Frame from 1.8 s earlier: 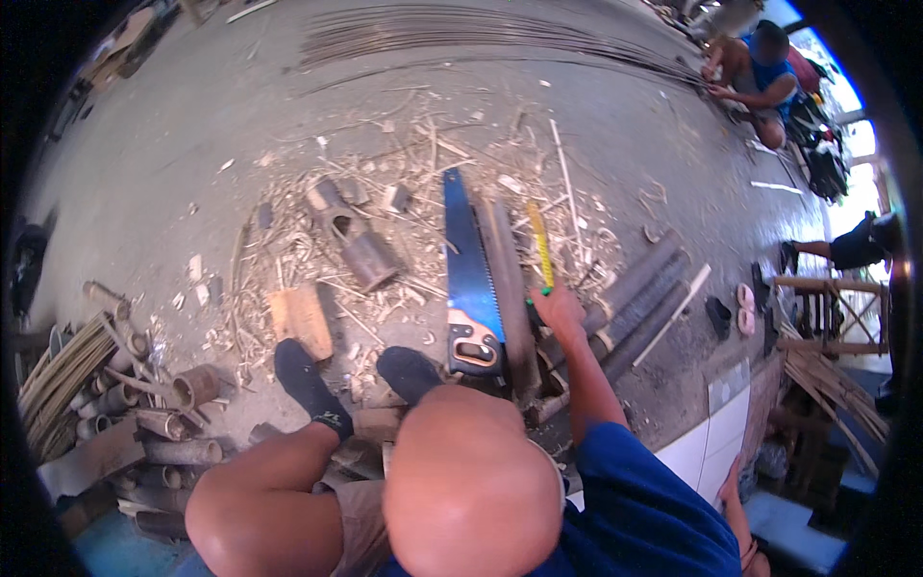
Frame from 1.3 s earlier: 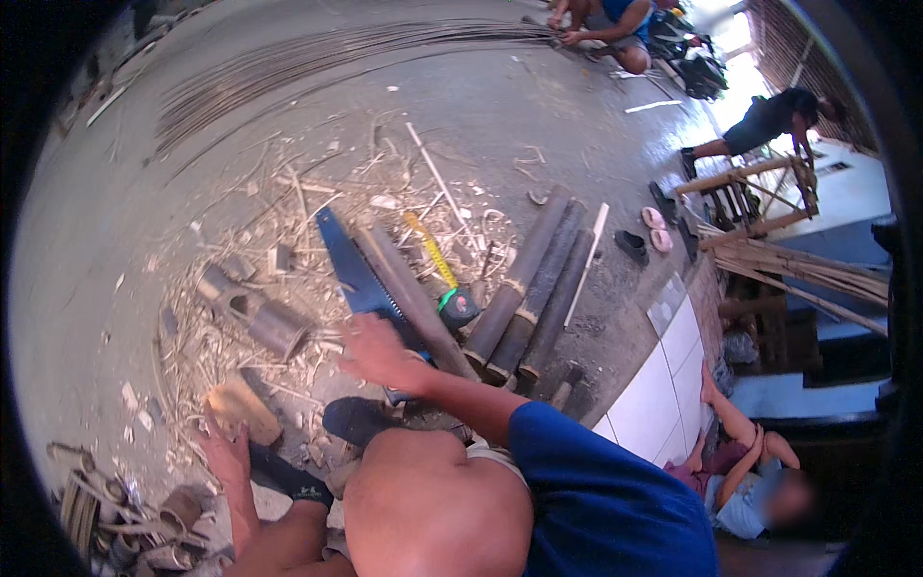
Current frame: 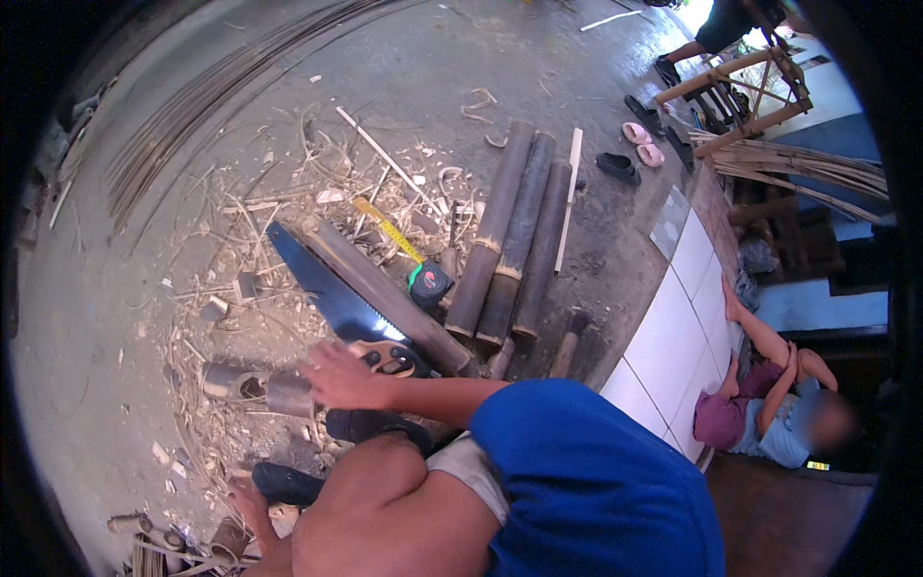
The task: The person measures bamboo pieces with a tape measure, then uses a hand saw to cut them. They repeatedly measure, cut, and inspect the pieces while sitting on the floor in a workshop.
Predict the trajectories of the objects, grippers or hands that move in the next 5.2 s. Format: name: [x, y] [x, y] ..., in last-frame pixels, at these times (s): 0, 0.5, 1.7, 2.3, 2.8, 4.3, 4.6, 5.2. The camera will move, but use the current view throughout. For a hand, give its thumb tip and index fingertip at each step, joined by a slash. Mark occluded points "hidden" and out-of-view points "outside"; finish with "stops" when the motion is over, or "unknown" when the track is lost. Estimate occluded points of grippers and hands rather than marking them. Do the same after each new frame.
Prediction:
green and black tape measure: [428, 284] [428, 284] [428, 284] [428, 284] [452, 273] [441, 281] [432, 281] [369, 264]
light wooden block: [277, 515] [300, 505] [289, 517] stops
thick brown bamboo tube: [387, 296] [377, 284] [251, 387] [243, 396] [242, 403] [244, 388] [242, 386] [235, 418]
left hand: [253, 475]/[227, 475] [278, 498]/[255, 499] [274, 454]/[241, 435] [269, 446]/[229, 427] [265, 446]/[230, 430] [257, 444]/[222, 425] [254, 444]/[219, 431] [241, 484]/[238, 490]
right hand: [320, 396]/[302, 363] [388, 317]/[396, 272] [325, 410]/[292, 379] [398, 259]/[407, 224] [437, 255]/[457, 221] [429, 288]/[449, 251] [422, 296]/[441, 253] [383, 230]/[355, 244]

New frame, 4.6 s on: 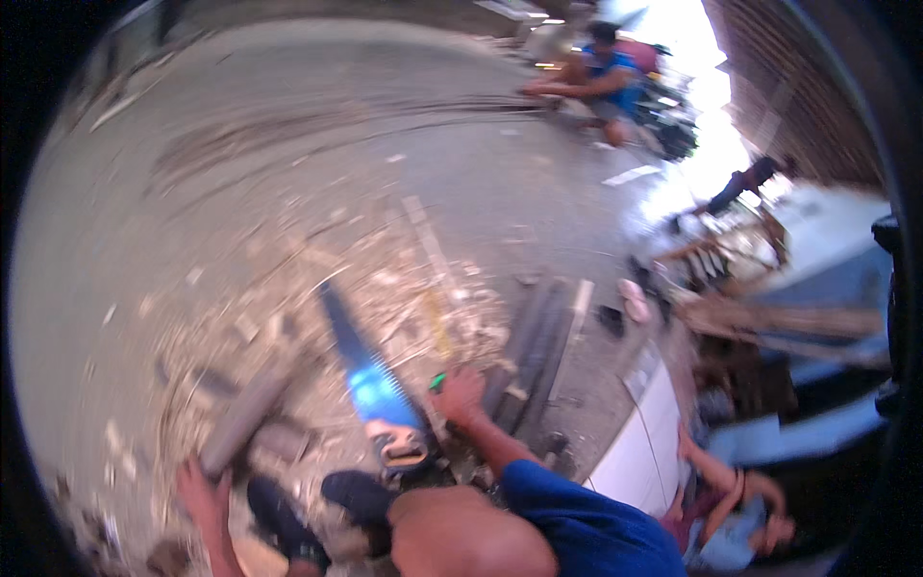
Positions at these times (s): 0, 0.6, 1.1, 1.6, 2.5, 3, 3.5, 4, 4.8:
green and black tape measure: [443, 384] [411, 365] [280, 456] [231, 473] [278, 386] [287, 380] stops
thick brown bamboo tube: [242, 418] [225, 447] [218, 455] [221, 450] [227, 443] stops
left hand: [225, 478]/[191, 450] [199, 512]/[189, 515] [194, 517]/[179, 521] [185, 515]/[180, 508] [184, 510]/[190, 509] [182, 525]/[189, 526] [182, 525]/[187, 528] [181, 526]/[174, 530] [252, 415]/[234, 404]
right hand: [430, 394]/[456, 361] [444, 331]/[407, 332] [314, 450]/[279, 422] [257, 475]/[231, 454] [317, 390]/[280, 376] [318, 386]/[276, 374] [306, 383]/[265, 375] stops

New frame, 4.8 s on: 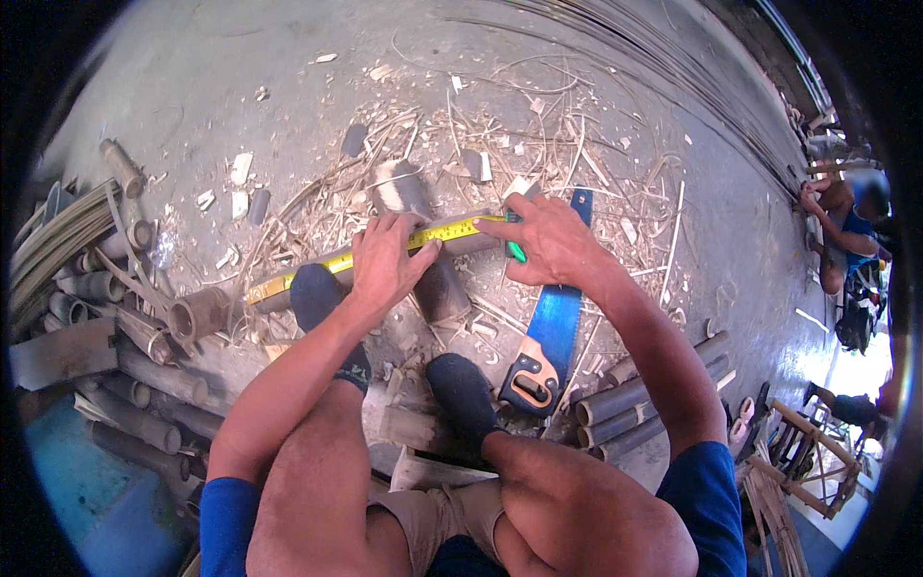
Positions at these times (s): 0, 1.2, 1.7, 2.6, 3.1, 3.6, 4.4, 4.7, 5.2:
green and black tape measure: [515, 241] [577, 221] [603, 319] [605, 331] [605, 331] [605, 331] hidden hidden hidden
thick brown bamboo tube: [378, 257] [401, 250] [308, 150] [362, 249] [373, 251] [371, 251] [212, 290] [167, 341] [87, 329]
left hand: [434, 247]/[419, 224] [440, 248]/[390, 201] [262, 95]/[331, 111] [292, 181]/[363, 185] [298, 183]/[367, 179] [293, 181]/[361, 176] [201, 295]/[253, 258] [180, 334]/[196, 310] [99, 305]/[86, 319]
right hand: [522, 265]/[485, 225] [561, 238]/[566, 198] [577, 310]/[615, 280] [408, 355]/[421, 322] [428, 346]/[428, 327] [439, 335]/[430, 344] [337, 365]/[342, 324] [349, 318]/[348, 282] [453, 314]/[449, 289]

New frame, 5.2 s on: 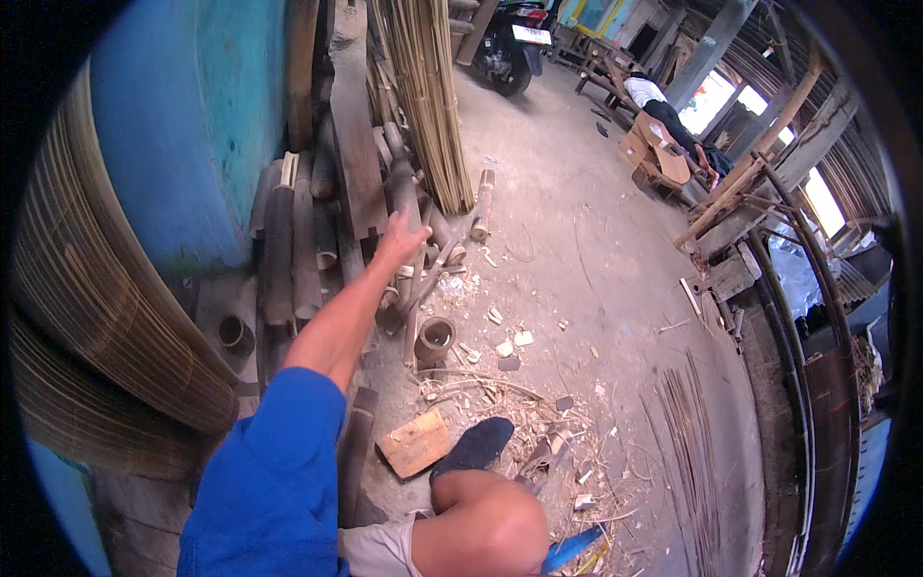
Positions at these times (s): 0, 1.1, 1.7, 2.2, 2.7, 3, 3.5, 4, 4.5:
short dark bamboo piece: [278, 257] [278, 257] [278, 257] [281, 247] [286, 277] [326, 288] [340, 281] stops
split bamboo slats: [288, 170] [288, 170] [288, 170] [288, 170] [288, 170] [288, 170] [285, 234] [292, 221] [302, 222]
left hand: [430, 235]/[404, 208] [303, 439]/[282, 414] [307, 367]/[279, 338] [296, 303]/[265, 294] [289, 300]/[301, 308] [335, 323]/[336, 323] [290, 299]/[270, 308] [302, 286]/[299, 284] [307, 293]/[283, 287]
right hand: [521, 511]/[522, 501] [711, 495]/[724, 436] [624, 473]/[636, 432] [633, 483]/[644, 451] [636, 492]/[648, 457] [641, 497]/[653, 463] [644, 506]/[652, 479] stops

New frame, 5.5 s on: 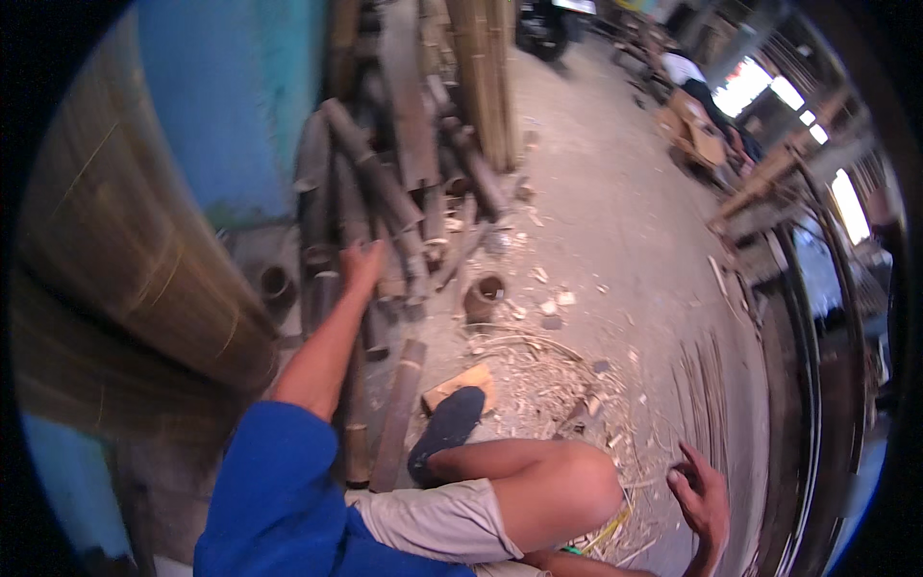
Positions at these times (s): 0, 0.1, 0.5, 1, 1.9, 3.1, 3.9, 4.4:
split bamboo slats: [375, 170] [375, 170] [375, 170] [387, 155] [373, 165] stops
gray-brown hollow bamboo tube: [350, 202] [351, 205] [350, 203] [359, 169] [366, 141] [352, 183] stops
left hand: [378, 242]/[362, 240] [365, 250]/[348, 248] [355, 250]/[350, 256] [409, 194]/[386, 189] [456, 167]/[444, 150] [340, 235]/[349, 243] [326, 229]/[337, 230] [327, 211]/[336, 219]
right hand: [670, 478]/[681, 446] [675, 477]/[686, 447] [675, 477]/[684, 449] [671, 459]/[679, 430] [668, 440]/[673, 410] [643, 447]/[645, 424] [628, 448]/[630, 431] [628, 449]/[630, 433]

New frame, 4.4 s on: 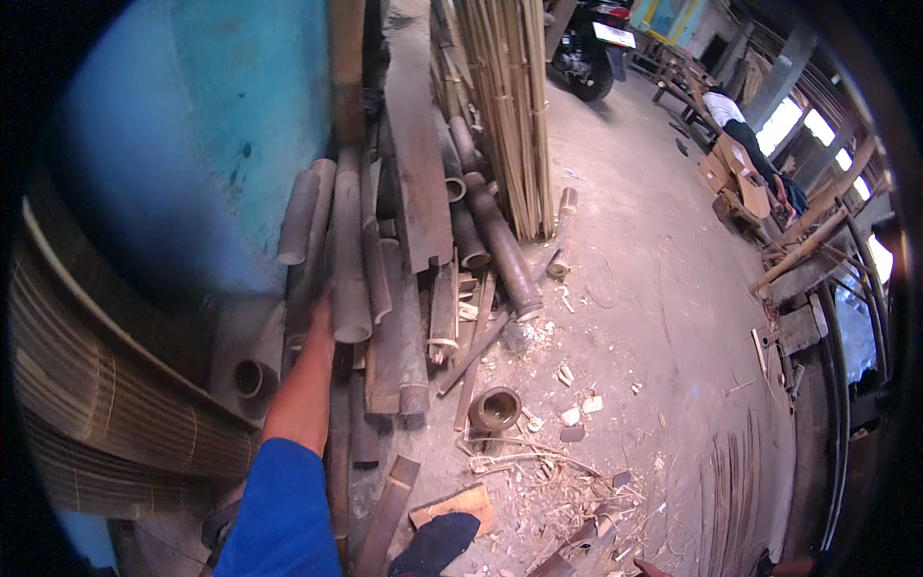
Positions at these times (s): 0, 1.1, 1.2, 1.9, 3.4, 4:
long dark bamboo tube: [325, 274] [329, 452] [325, 451] [352, 435] [621, 555] [578, 539]
left hand: [328, 278]/[340, 284] [357, 506]/[367, 490] [358, 510]/[365, 490] [328, 398]/[372, 372] [585, 548]/[619, 527] [518, 499]/[556, 479]
right hand: outside/[637, 561] outside outside outside [545, 576]/[564, 576] outside

